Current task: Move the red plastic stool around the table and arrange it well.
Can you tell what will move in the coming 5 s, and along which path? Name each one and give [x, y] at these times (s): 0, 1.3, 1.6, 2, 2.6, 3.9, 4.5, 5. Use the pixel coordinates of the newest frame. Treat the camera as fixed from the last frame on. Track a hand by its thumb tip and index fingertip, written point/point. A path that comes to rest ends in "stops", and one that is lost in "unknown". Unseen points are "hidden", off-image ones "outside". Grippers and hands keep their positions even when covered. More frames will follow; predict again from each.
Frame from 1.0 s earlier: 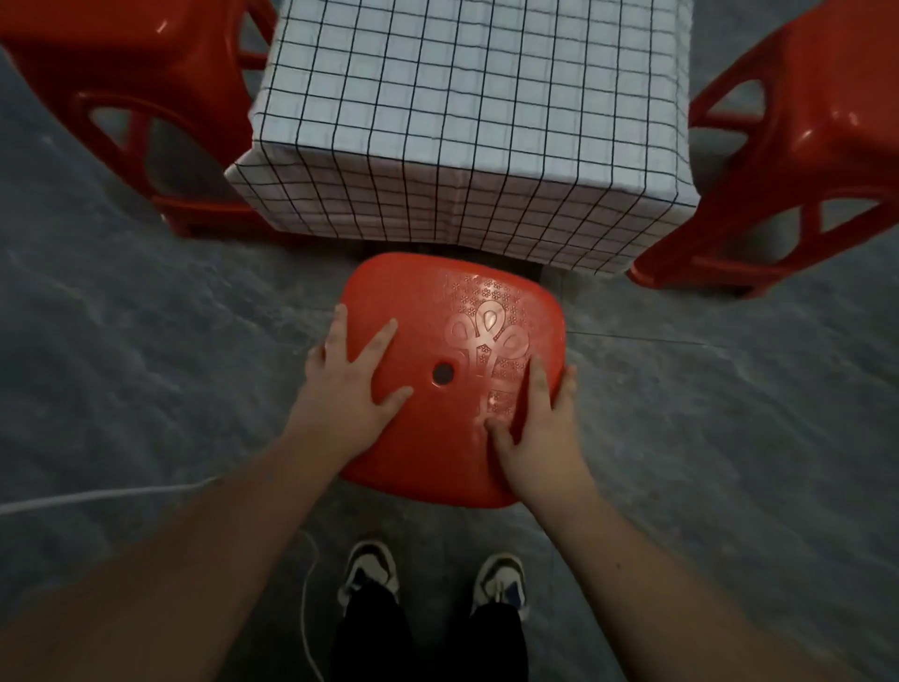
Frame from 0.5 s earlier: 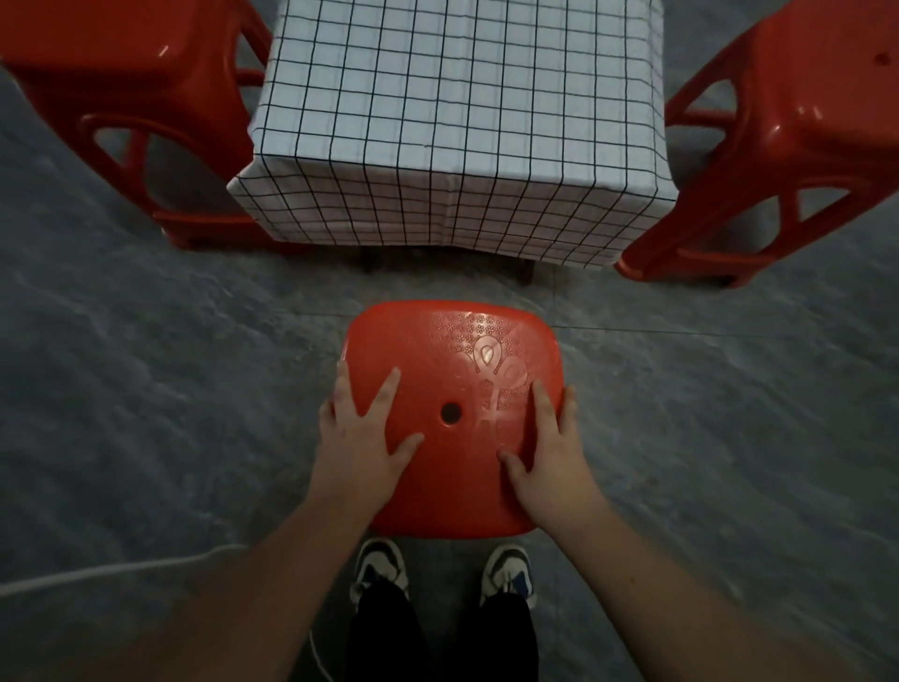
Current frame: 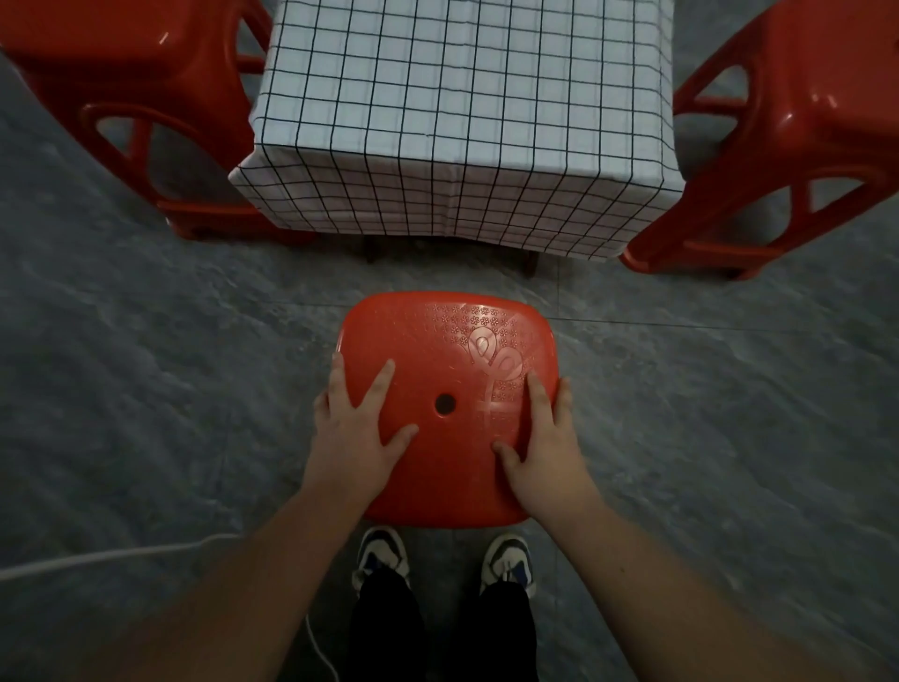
left hand: [414, 425]/[388, 358] [402, 419]/[379, 353] [320, 457]/[278, 364] unknown
right hand: [496, 440]/[537, 366] [492, 432]/[532, 363] [521, 453]/[558, 346] unknown

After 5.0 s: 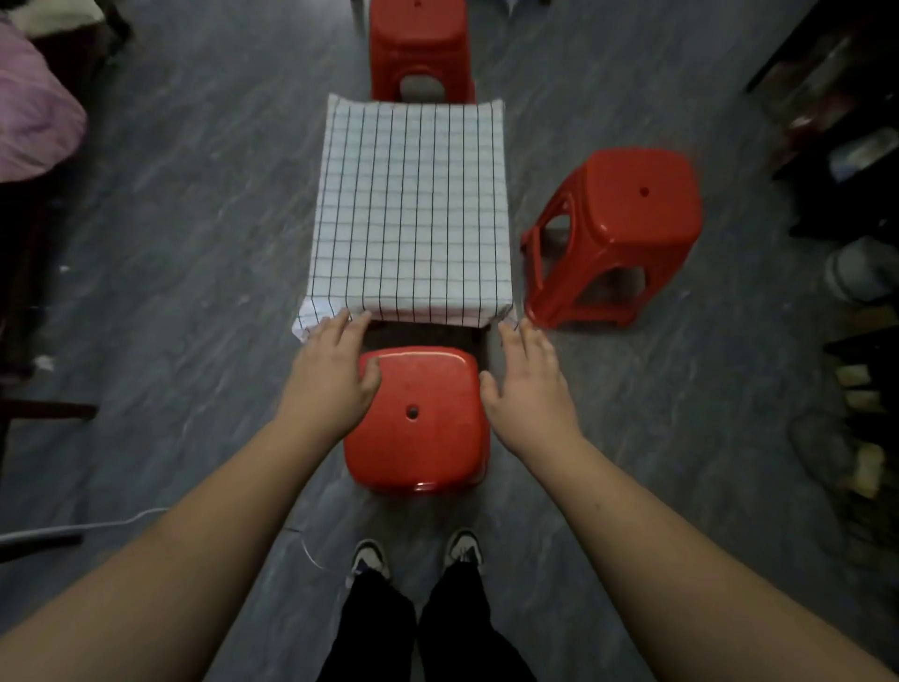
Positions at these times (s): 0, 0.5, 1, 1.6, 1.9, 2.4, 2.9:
red plastic stool: [414, 416] [414, 416] [420, 424] [422, 447] stops
left hand: [373, 358]/[362, 314] [389, 440]/[372, 398] [397, 458]/[377, 408] [397, 484]/[381, 434] stops
right hand: [486, 370]/[508, 320] [443, 439]/[463, 401] [434, 457]/[455, 412] [437, 484]/[457, 440] stops

